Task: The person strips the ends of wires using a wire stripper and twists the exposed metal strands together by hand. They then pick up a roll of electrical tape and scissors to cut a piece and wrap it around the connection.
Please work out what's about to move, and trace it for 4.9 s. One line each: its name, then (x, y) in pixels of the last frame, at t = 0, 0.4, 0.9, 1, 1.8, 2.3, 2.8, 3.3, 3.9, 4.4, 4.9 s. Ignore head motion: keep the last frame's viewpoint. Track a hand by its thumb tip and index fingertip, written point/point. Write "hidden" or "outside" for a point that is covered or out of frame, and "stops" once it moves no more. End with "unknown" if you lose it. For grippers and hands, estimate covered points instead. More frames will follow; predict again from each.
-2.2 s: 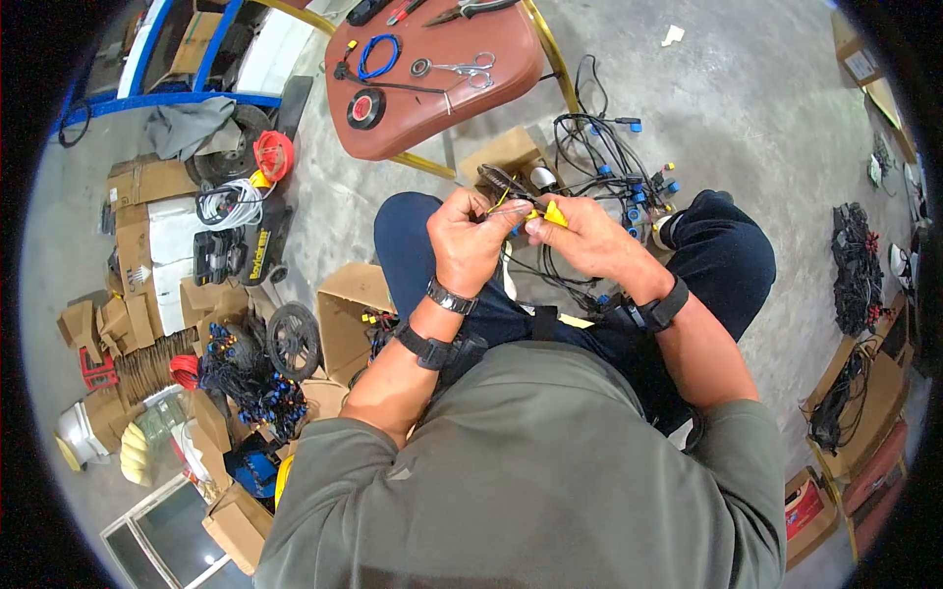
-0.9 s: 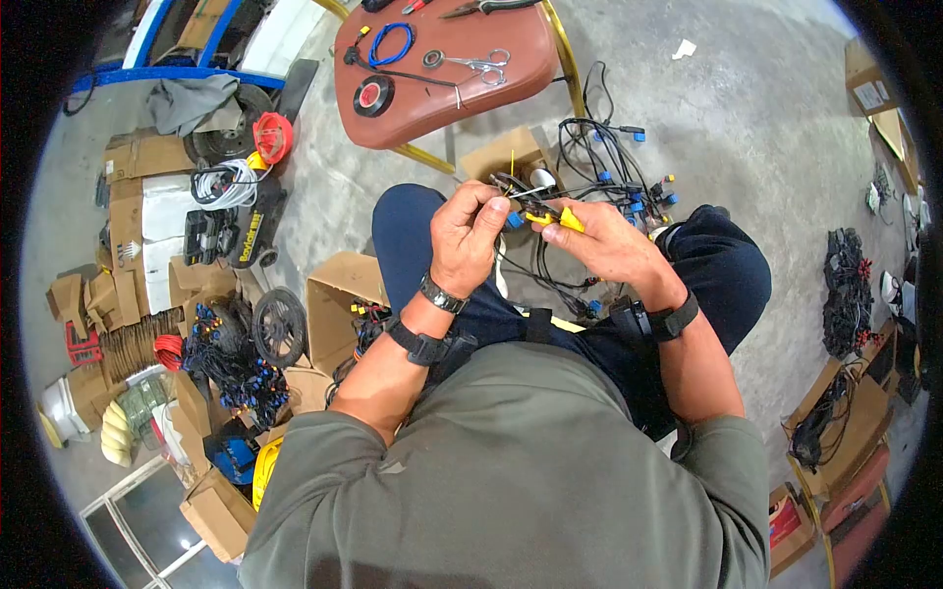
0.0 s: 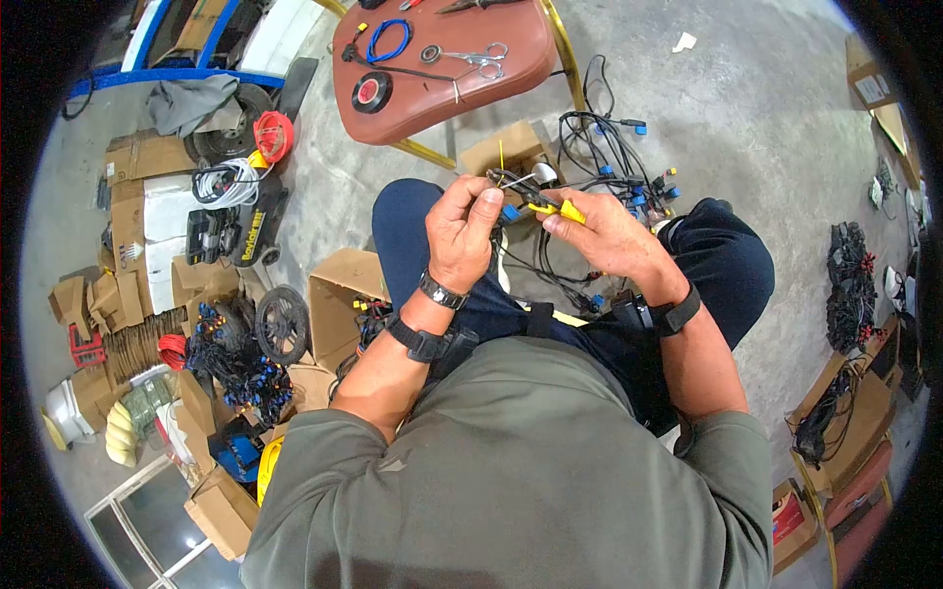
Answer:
black cable with blue connector: (502, 190) (502, 191) (499, 190) (492, 197) (489, 202) (487, 203) (498, 200) (500, 194) (501, 195) (494, 205) (491, 209)
left hand: (496, 191)/(500, 199) (496, 192)/(496, 202) (505, 196)/(499, 200) (515, 203)/(502, 202) (521, 202)/(493, 216) (524, 199)/(496, 217) (500, 202)/(501, 204) (502, 198)/(502, 209) (504, 199)/(503, 215) (521, 199)/(497, 217) (520, 203)/(494, 225)

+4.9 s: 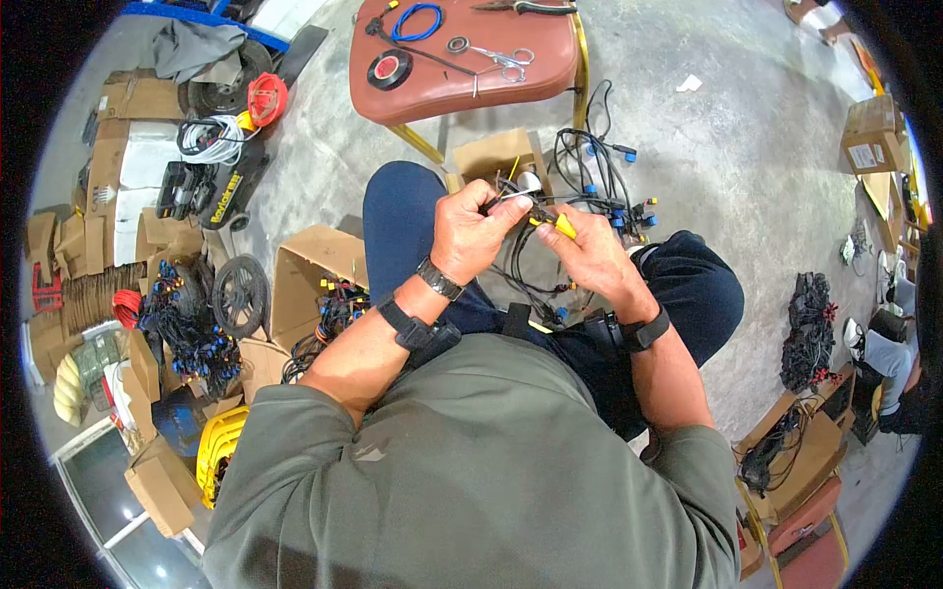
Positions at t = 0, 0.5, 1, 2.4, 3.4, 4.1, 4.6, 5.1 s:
yellow-handled wire stripper: (544, 215) (546, 216) (543, 213) (521, 195) (522, 167) (528, 73) (522, 35) (522, 35)
black cable with blue connector: (495, 203) (494, 204) (489, 200) (467, 194) (453, 189) (450, 205) (451, 187) (513, 269)
left hand: (525, 202)/(495, 220) (527, 204)/(495, 221) (522, 200)/(489, 219) (493, 188)/(474, 204) (466, 184)/(467, 188) (444, 189)/(450, 186) (442, 187)/(444, 190) (504, 266)/(499, 265)
right hand: (543, 230)/(548, 219) (544, 230)/(547, 213) (541, 225)/(543, 209) (518, 206)/(516, 187) (518, 188)/(522, 195) (537, 92)/(536, 73) (475, 153)/(467, 144) (529, 249)/(518, 244)

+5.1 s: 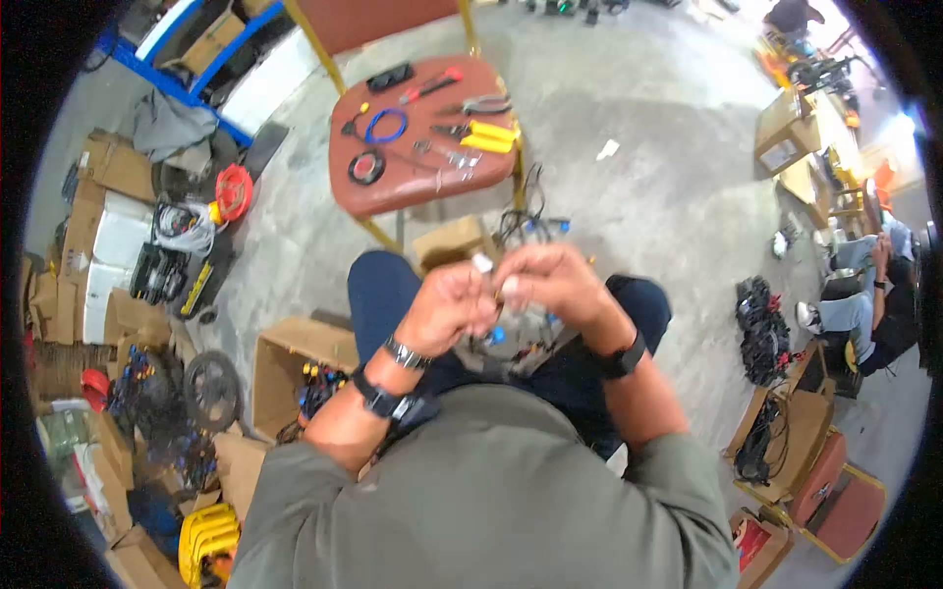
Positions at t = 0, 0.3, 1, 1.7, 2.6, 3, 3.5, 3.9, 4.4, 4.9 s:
black cable with blue connector: (497, 302) (534, 357) (538, 334) (537, 341) (534, 305) (552, 319) (543, 307) (544, 301) (541, 290) (551, 308)
left hand: (491, 300)/(486, 303) (519, 367)/(531, 365) (527, 347)/(535, 341) (535, 357)/(545, 347) (536, 309)/(537, 296) (540, 343)/(557, 329) (549, 313)/(537, 304) (539, 310)/(541, 300) (551, 292)/(548, 282) (551, 320)/(554, 307)
right hand: (507, 284)/(498, 284) (545, 336)/(536, 330) (552, 336)/(545, 325) (551, 341)/(549, 331) (551, 293)/(549, 289) (560, 322)/(561, 317) (562, 301)/(560, 298) (564, 286)/(561, 276) (554, 287)/(555, 280) (572, 290)/(570, 284)

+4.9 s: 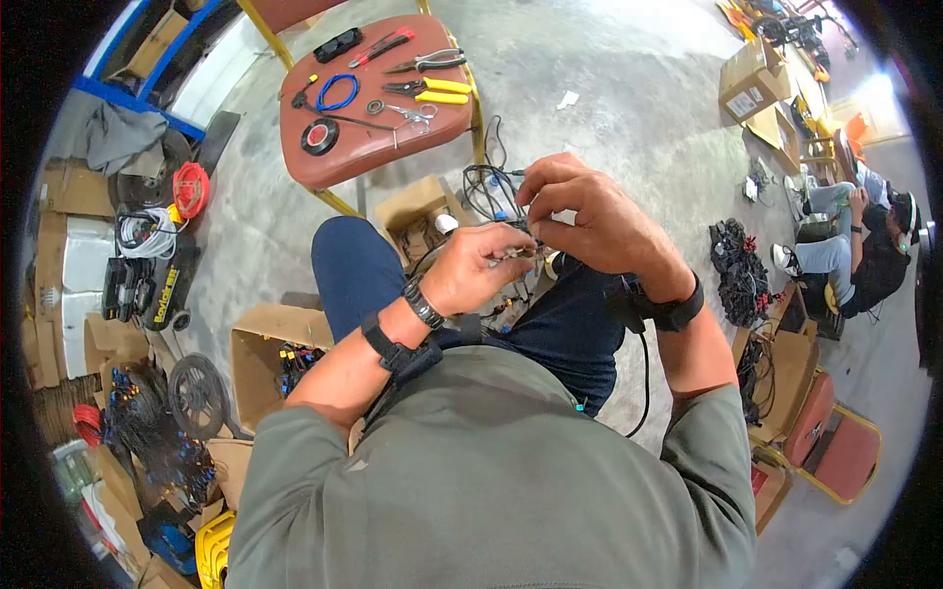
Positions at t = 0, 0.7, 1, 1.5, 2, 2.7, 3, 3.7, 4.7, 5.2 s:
black cable with blue connector: (526, 252) (520, 244) (522, 247) (494, 232) (498, 249) (487, 244) (493, 237) (492, 240) (383, 242) (385, 198)
left hand: (526, 265)/(529, 252) (518, 255)/(516, 244) (520, 256)/(514, 246) (506, 244)/(497, 240) (497, 251)/(503, 245) (490, 246)/(489, 242) (494, 250)/(490, 242) (497, 255)/(496, 245) (301, 187)/(308, 187) (284, 169)/(286, 165)
right hand: (546, 230)/(544, 223) (547, 221)/(548, 215) (552, 220)/(552, 217) (549, 192)/(540, 171) (517, 220)/(510, 220) (525, 235)/(528, 219) (511, 249)/(512, 237) (512, 245)/(505, 225) (461, 290)/(464, 293) (470, 245)/(464, 228)

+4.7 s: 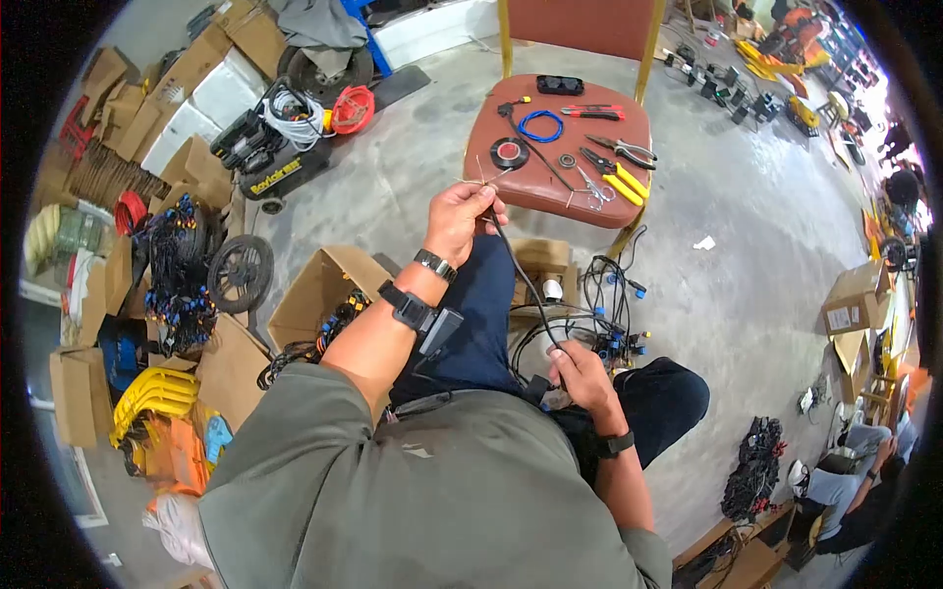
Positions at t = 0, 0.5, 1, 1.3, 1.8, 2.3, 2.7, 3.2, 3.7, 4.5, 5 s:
black cable with blue connector: (523, 277) (547, 245) (535, 226) (579, 245) (640, 252) (645, 239) (634, 230) (624, 235) (624, 237) (618, 243) (615, 236)
black cable with yellow connector: (536, 152) (536, 152) (536, 152) (536, 152) (533, 147) (541, 126) (507, 108) (517, 158) (518, 161) (515, 204) (452, 269)
left hand: (488, 188)/(494, 192) (480, 162)/(482, 160) (525, 188)/(526, 177) (575, 232)/(578, 230) (561, 189)/(572, 186) (558, 123)/(565, 120) (536, 107)/(541, 100) (536, 167)/(541, 148) (541, 170)/(545, 149) (529, 210)/(530, 202) (540, 241)/(539, 237)
right hand: (555, 355)/(553, 358) (587, 324)/(589, 308) (565, 295)/(569, 281) (567, 294)/(567, 295) (620, 279)/(617, 278) (626, 273)/(620, 269) (620, 275)/(614, 273) (614, 278)/(607, 272) stops

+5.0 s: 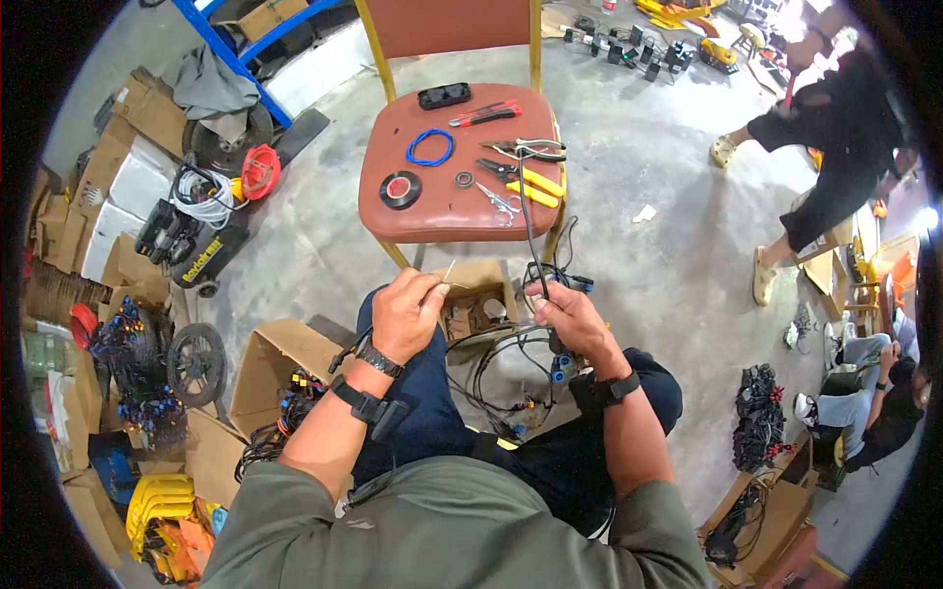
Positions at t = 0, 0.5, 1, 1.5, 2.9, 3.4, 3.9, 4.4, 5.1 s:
yellow-handled wire stripper: (523, 181) (523, 181) (523, 181) (523, 181) (523, 181) (523, 181) (523, 181) (522, 179) (558, 282)
black cable with blue connector: (533, 250) (531, 242) (486, 141) (442, 153) (478, 151) stops
black cable with yellow connector: (362, 340) (350, 340) (324, 328) (309, 313) (400, 281) (402, 271) (393, 277) (319, 338) (404, 291)
left hand: (443, 289)/(440, 284) (439, 291)/(435, 286) (422, 292)/(416, 285) (406, 290)/(400, 281) (398, 289)/(397, 278) (402, 286)/(400, 274) (402, 287)/(399, 278) (402, 287)/(397, 282) (416, 289)/(413, 278)
right hand: (542, 304)/(531, 296) (540, 301)/(530, 287) (526, 183)/(521, 172) (483, 149)/(473, 132) (516, 313)/(513, 312) (514, 305)/(515, 304) (548, 193)/(541, 178) (538, 199)/(533, 188) (552, 305)/(549, 293)

